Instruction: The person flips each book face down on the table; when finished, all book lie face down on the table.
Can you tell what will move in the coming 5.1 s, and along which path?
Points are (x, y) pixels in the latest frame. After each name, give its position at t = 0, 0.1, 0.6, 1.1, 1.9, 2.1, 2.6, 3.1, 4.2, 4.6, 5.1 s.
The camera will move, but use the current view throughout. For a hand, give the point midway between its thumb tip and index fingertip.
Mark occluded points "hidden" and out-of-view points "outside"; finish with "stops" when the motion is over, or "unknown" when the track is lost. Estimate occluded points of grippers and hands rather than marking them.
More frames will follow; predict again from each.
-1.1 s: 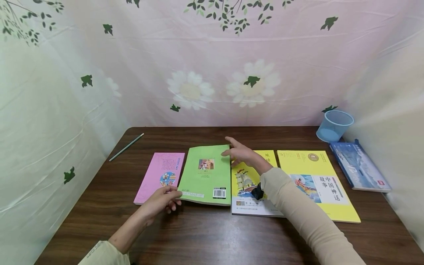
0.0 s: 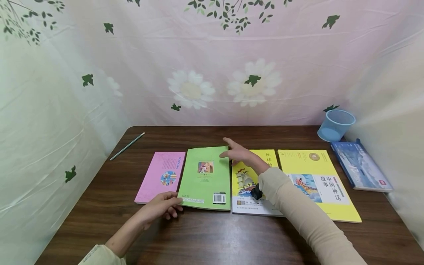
left hand: (184, 200) (184, 201) (184, 202) (181, 199) (179, 202) (179, 203) (178, 204) (178, 204) (208, 203) (226, 199) (235, 202)
right hand: (225, 146) (224, 147) (224, 147) (223, 148) (225, 147) (225, 148) (224, 149) (224, 149) (247, 147) (260, 151) (269, 153)

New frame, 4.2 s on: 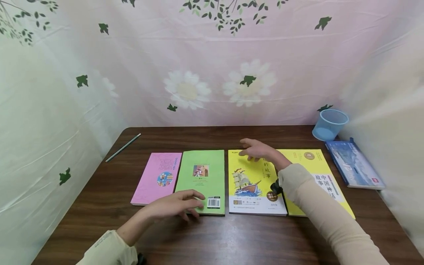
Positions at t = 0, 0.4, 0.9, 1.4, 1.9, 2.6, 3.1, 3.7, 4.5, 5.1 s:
left hand: (205, 203) (222, 199) (231, 202) (233, 201) (231, 196) (233, 200) (233, 202) (234, 206) (230, 204) (240, 193)
right hand: (243, 147) (256, 151) (265, 153) stops

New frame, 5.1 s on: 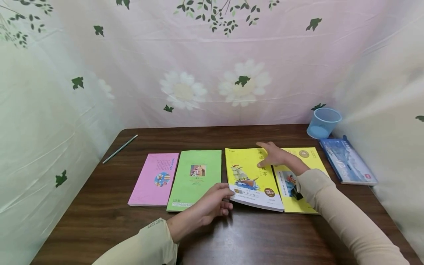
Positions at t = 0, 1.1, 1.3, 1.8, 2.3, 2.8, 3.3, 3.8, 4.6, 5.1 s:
yellow and white book with a sailing ship cover: (252, 177) (253, 176) (253, 175) (254, 174) (255, 173) (256, 170) (259, 163) stops
left hand: (236, 191) (240, 185) (241, 185) (242, 184) (243, 180) (240, 171) (241, 178) (241, 181) (246, 186) (244, 188)
right hand: (261, 154) (222, 149) (224, 151) (225, 148) (224, 142) (236, 128) (261, 119) (275, 121) (280, 123) (281, 126)

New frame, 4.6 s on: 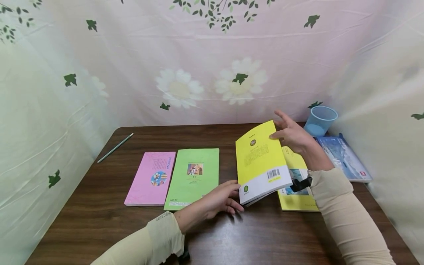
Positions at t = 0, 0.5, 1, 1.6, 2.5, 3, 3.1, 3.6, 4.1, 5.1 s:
yellow and white book with a sailing ship cover: (260, 161) (260, 161) (258, 164) (257, 172) (248, 176) (244, 177) stops
left hand: (244, 184) (242, 187) (237, 188) (236, 191) (229, 192) (225, 195) (225, 195) (225, 194) (230, 204) (232, 209)
right hand: (277, 122) (278, 125) (276, 132) (272, 140) (263, 145) stops

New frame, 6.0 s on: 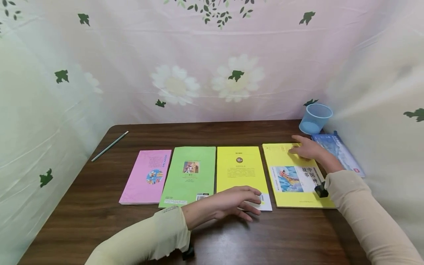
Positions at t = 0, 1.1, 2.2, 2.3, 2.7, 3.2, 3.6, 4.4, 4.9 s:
left hand: (264, 198) (283, 194) (286, 191) (289, 191) (289, 191) (292, 192) (293, 193) (295, 191) (292, 177)
right hand: (296, 144) (302, 148) (301, 148) (302, 148) (301, 148) (291, 143) (268, 144) (264, 144) (268, 135)

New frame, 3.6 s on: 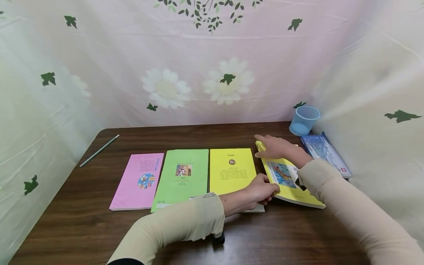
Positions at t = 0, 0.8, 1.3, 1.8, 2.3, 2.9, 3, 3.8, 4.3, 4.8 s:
yellow Chinese mythology book: (289, 172) (289, 171) (291, 170) (292, 161) (294, 158) (294, 154) (294, 156) (290, 168) (286, 173) (284, 176)
left hand: (284, 193) (286, 191) (283, 178) (275, 173) (273, 177) (276, 181) (275, 181) (270, 187) (272, 194) (272, 195)
right hand: (259, 146) (256, 145) (259, 137) (279, 122) (301, 117) (311, 118) (311, 119) (304, 136) (302, 141) (299, 144)

